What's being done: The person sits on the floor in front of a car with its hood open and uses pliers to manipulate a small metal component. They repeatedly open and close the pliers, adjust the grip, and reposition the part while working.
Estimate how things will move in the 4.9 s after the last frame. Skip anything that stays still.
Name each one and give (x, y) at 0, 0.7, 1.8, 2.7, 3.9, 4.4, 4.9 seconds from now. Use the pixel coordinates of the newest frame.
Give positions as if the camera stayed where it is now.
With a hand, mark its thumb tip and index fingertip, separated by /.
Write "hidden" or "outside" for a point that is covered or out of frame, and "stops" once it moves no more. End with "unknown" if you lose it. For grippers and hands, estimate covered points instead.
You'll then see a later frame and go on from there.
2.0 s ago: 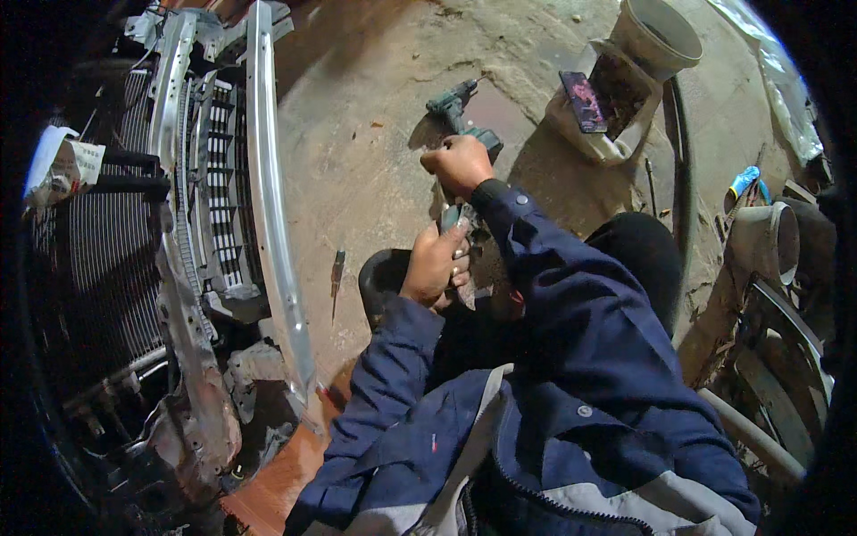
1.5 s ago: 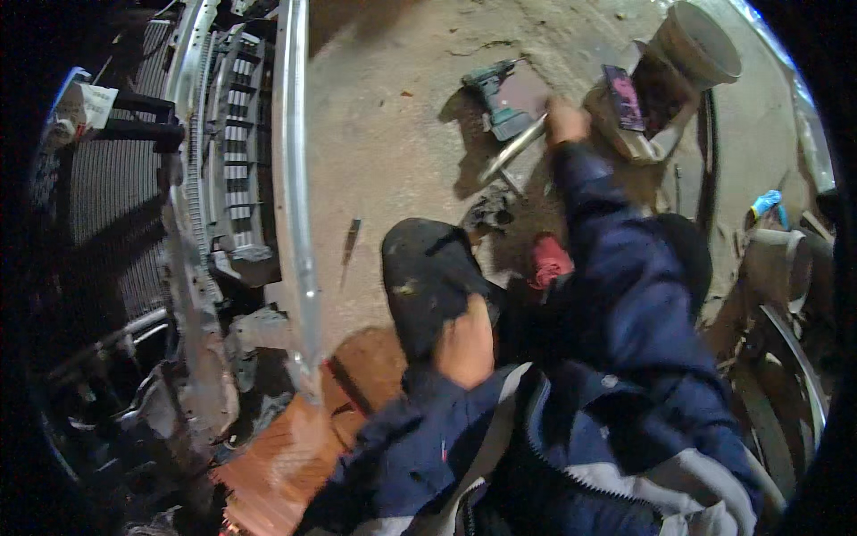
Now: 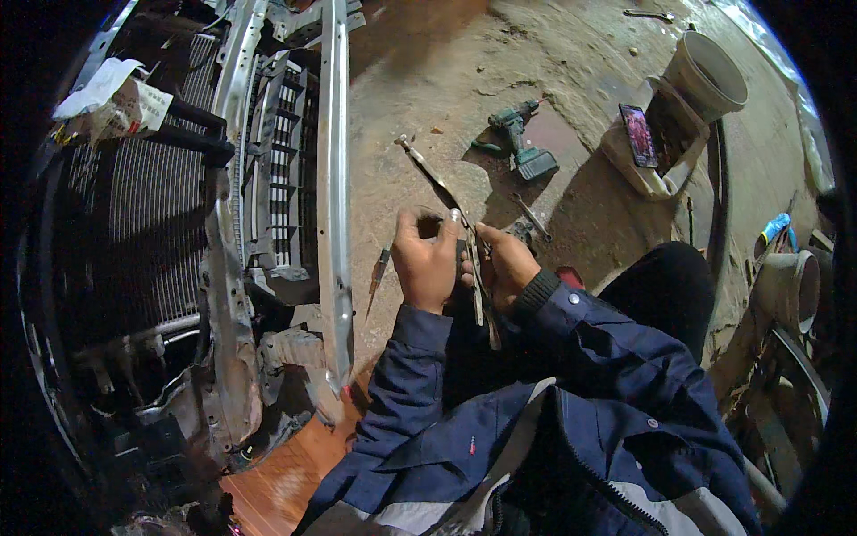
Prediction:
locking pliers with green handle: (462, 221) (461, 211) (452, 268) (494, 296) (496, 298) (497, 288) (490, 291)
left hand: (453, 214)/(442, 221) (458, 222)/(453, 226) (454, 265)/(451, 257) (485, 284)/(485, 280) (483, 272)/(485, 264) (480, 263)/(478, 256) (474, 271)/(471, 257)
right hand: (477, 226)/(462, 241) (480, 217)/(472, 234) (484, 304)/(469, 283) (511, 276)/(516, 259) (494, 259)/(494, 246) (501, 259)/(486, 241) (494, 266)/(480, 249)

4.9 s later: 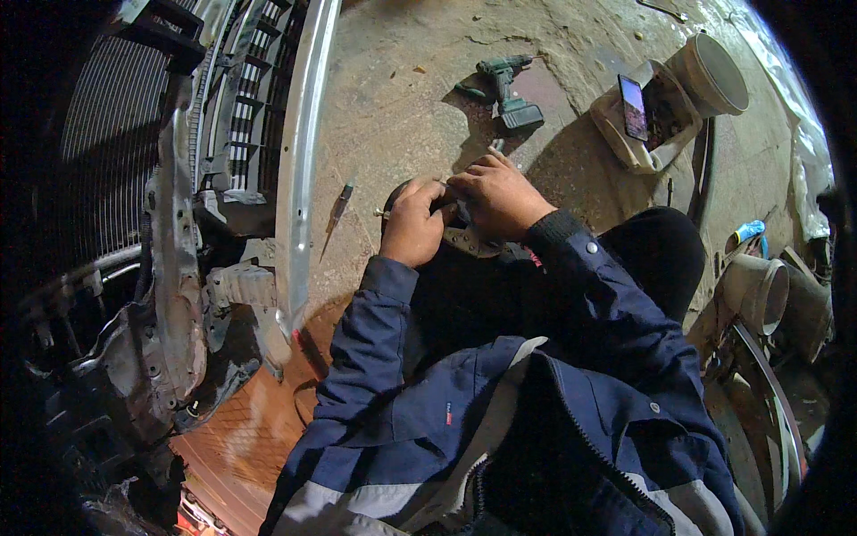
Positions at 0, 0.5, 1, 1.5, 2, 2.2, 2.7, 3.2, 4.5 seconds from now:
locking pliers with green handle: (462, 233) (449, 212) (436, 229) (426, 219) (463, 224) (462, 223) (468, 241) (467, 239) (477, 226)
left hand: (446, 210)/(445, 195) (440, 220)/(443, 203) (416, 229)/(425, 213) (411, 210)/(416, 192) (435, 194)/(441, 174) (418, 202)/(424, 174) (411, 214)/(414, 189) (395, 227)/(404, 191) (424, 220)/(424, 192)
right hand: (469, 207)/(456, 187) (461, 226)/(459, 210) (456, 227)/(455, 217) (447, 218)/(444, 219) (454, 222)/(441, 218) (456, 223)/(444, 221) (460, 228)/(445, 223) (459, 226)/(444, 224) (463, 214)/(443, 215)

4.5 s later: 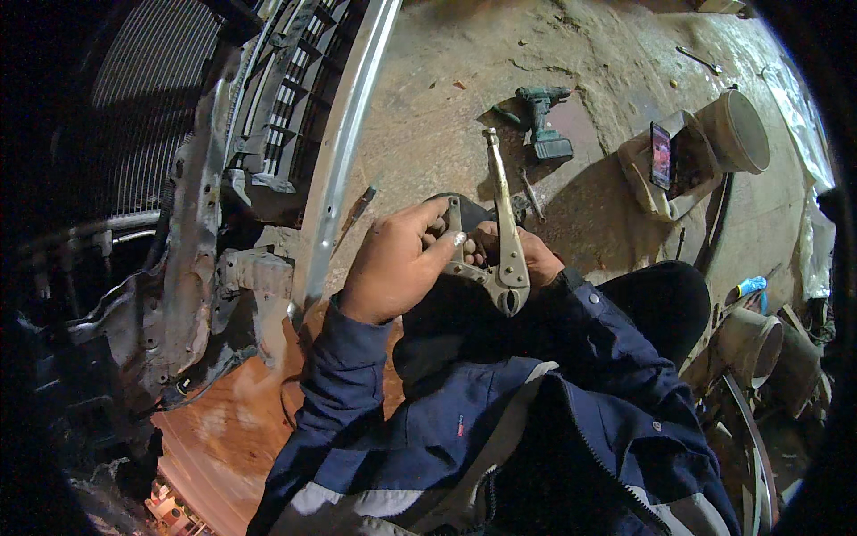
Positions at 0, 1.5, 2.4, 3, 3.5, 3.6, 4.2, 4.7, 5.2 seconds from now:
locking pliers with green handle: (503, 252) (498, 259) (491, 259) (472, 257) (484, 253) (483, 252) (469, 208) (468, 194) (469, 197)
left hand: (456, 239)/(459, 212) (478, 294)/(495, 260) (487, 243)/(475, 225) (475, 228)/(470, 219) (485, 219)/(475, 209) (482, 216)/(472, 208) (472, 196)/(464, 192) (467, 208)/(464, 194) (484, 210)/(476, 203)
right hand: (491, 238)/(470, 235) (491, 212)/(463, 220) (501, 202)/(462, 202) (485, 201)/(461, 210) (491, 202)/(462, 209) (490, 202)/(465, 209) (482, 206)/(472, 202) (490, 191)/(470, 186) (493, 190)/(475, 180)

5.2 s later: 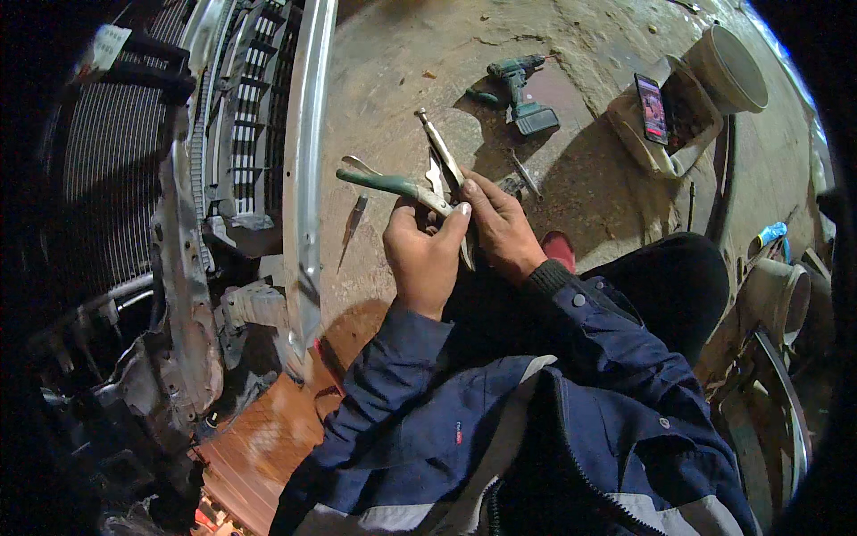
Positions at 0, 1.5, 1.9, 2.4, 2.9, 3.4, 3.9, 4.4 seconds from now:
locking pliers with green handle: (442, 196) (464, 200) (464, 201) (461, 206) (465, 204) (460, 213) (461, 206) (458, 181)
left hand: (458, 207)/(449, 201) (475, 211)/(451, 200) (468, 213)/(444, 199) (464, 216)/(441, 200) (472, 218)/(442, 202) (468, 225)/(437, 197) (467, 218)/(446, 202) (461, 197)/(439, 191)
right hand: (466, 183)/(449, 175) (488, 179)/(464, 181) (486, 178)/(464, 179) (483, 181)/(464, 182) (487, 178)/(463, 179) (487, 175)/(468, 175) stops

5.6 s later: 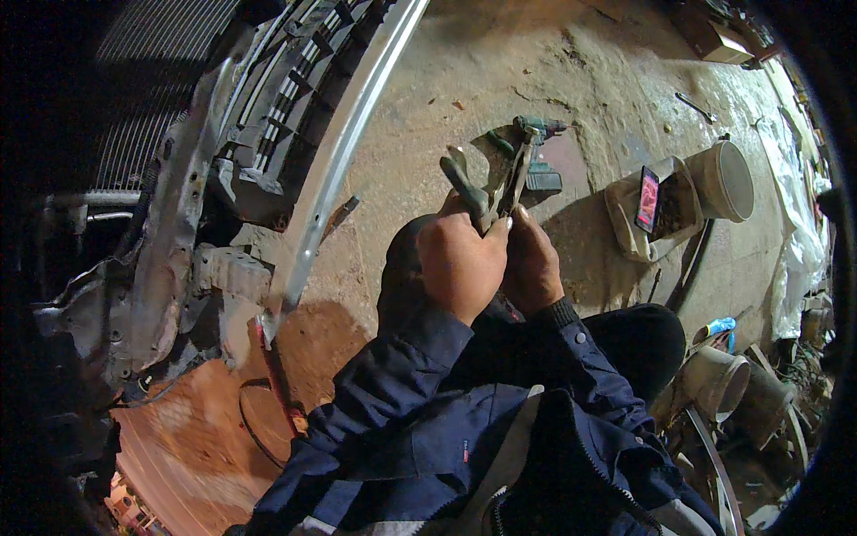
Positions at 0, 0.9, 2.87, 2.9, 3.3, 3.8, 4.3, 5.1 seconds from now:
locking pliers with green handle: (493, 205) (477, 212) (481, 212) (481, 213) (482, 217) (480, 222) (489, 246) (482, 242)
left hand: (500, 221)/(485, 218) (493, 218)/(477, 181) (484, 217)/(478, 212) (483, 217)/(478, 213) (486, 217)/(481, 208) (482, 220)/(474, 221) (494, 265)/(486, 237) (487, 244)/(482, 235)
right hand: (519, 210)/(491, 201) (488, 215)/(473, 216) (501, 205)/(479, 199) (500, 205)/(479, 198) (502, 206)/(480, 193) (494, 213)/(475, 208) (491, 210)/(477, 203) (504, 204)/(479, 216)

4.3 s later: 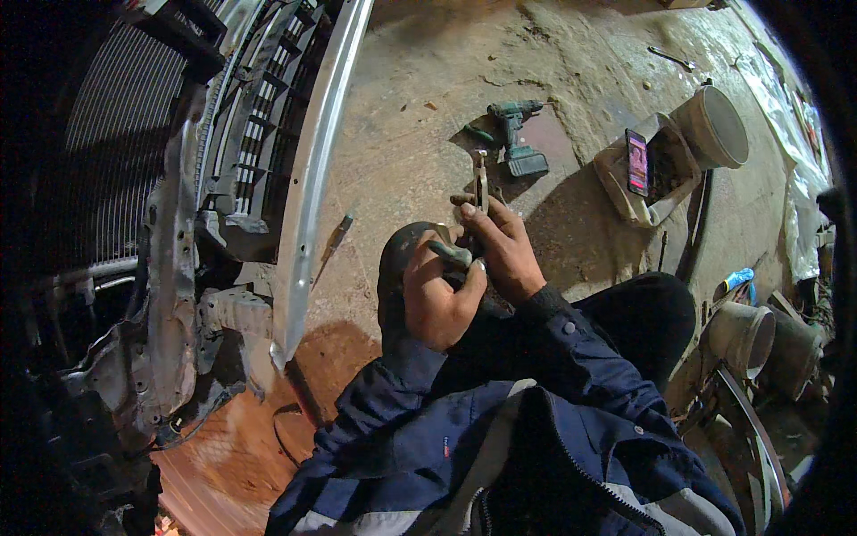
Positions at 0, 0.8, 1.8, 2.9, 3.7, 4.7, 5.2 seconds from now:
locking pliers with green handle: (473, 244) (466, 241) (465, 241) (464, 233) (468, 236) (491, 227) (482, 231)
left hand: (478, 263)/(466, 237) (469, 243)/(464, 235) (466, 220)/(458, 223) (459, 256)/(438, 243) (457, 261)/(434, 245) (479, 250)/(459, 243) (473, 250)/(458, 245)
right hand: (468, 208)/(456, 203) (482, 199)/(460, 215) (474, 213)/(450, 224) (489, 203)/(461, 207) (506, 202)/(475, 200) (534, 200)/(497, 200) (527, 201)/(490, 198)

